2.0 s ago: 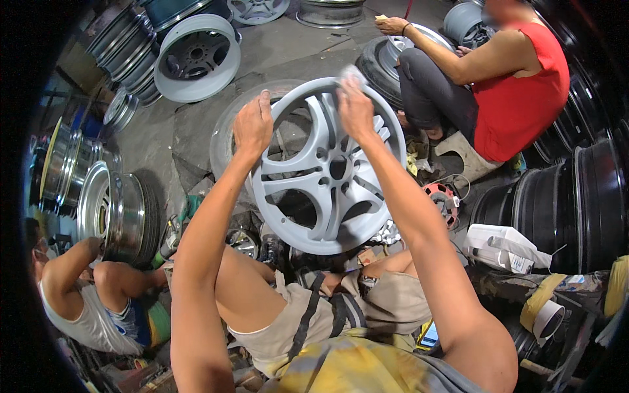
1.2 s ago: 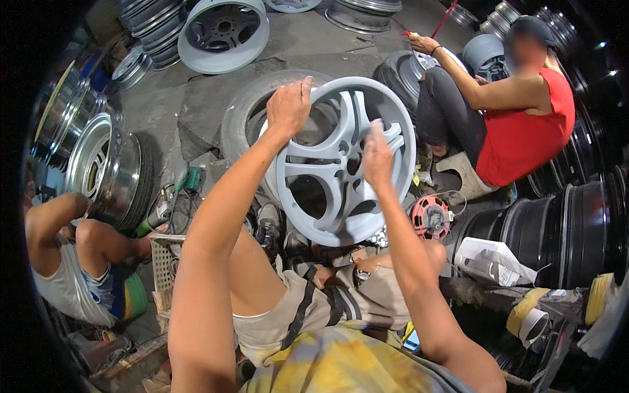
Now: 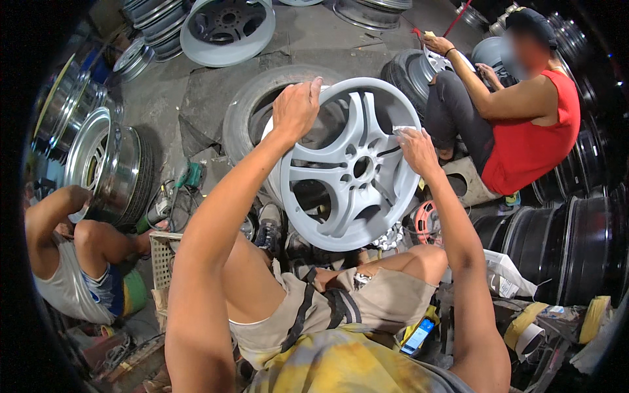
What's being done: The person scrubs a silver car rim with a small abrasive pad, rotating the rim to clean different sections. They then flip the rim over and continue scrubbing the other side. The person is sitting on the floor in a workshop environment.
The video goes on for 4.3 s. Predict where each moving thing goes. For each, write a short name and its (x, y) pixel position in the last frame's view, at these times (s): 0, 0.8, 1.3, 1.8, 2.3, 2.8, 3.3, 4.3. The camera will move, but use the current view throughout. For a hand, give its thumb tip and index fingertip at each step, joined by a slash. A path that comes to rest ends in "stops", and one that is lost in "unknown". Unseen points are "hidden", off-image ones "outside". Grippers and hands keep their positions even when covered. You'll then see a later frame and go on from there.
small gray abrasive pad: (404, 133) (361, 187) stops
left hand: (319, 81)/(309, 95) (316, 80)/(308, 90) (291, 56)/(280, 69) (182, 277)/(178, 279) unknown
right hand: (395, 137)/(398, 132) (359, 196)/(371, 174) (363, 230)/(366, 221) (305, 294)/(314, 288) (344, 244)/(348, 249) (319, 330)/(316, 324) (307, 338)/(309, 325) (351, 326)/(353, 316)

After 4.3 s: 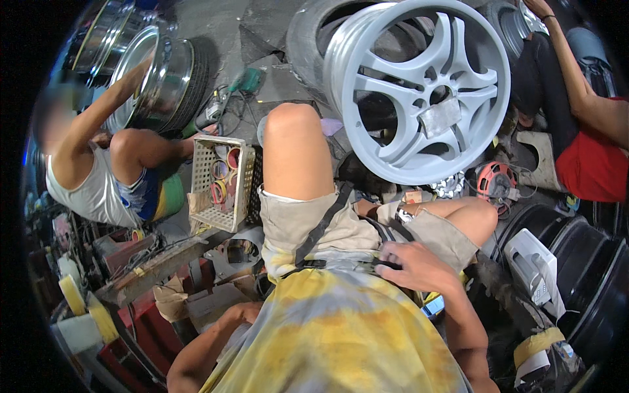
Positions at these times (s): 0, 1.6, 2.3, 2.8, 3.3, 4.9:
right hand: (381, 272)/(388, 261) (382, 269)/(386, 249) (387, 267)/(393, 248) (373, 268)/(380, 259) (379, 266)/(383, 261) (361, 290)/(358, 276)

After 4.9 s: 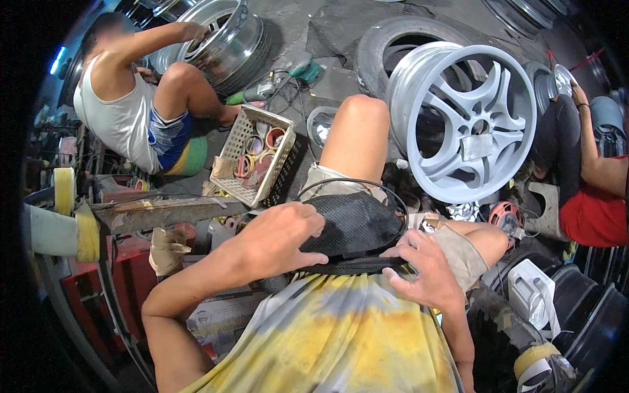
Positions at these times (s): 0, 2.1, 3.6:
left hand: (322, 258)/(308, 236) (312, 295)/(319, 238) (331, 291)/(327, 248)
right hand: (393, 273)/(394, 258) (378, 278)/(381, 264) (368, 278)/(373, 267)

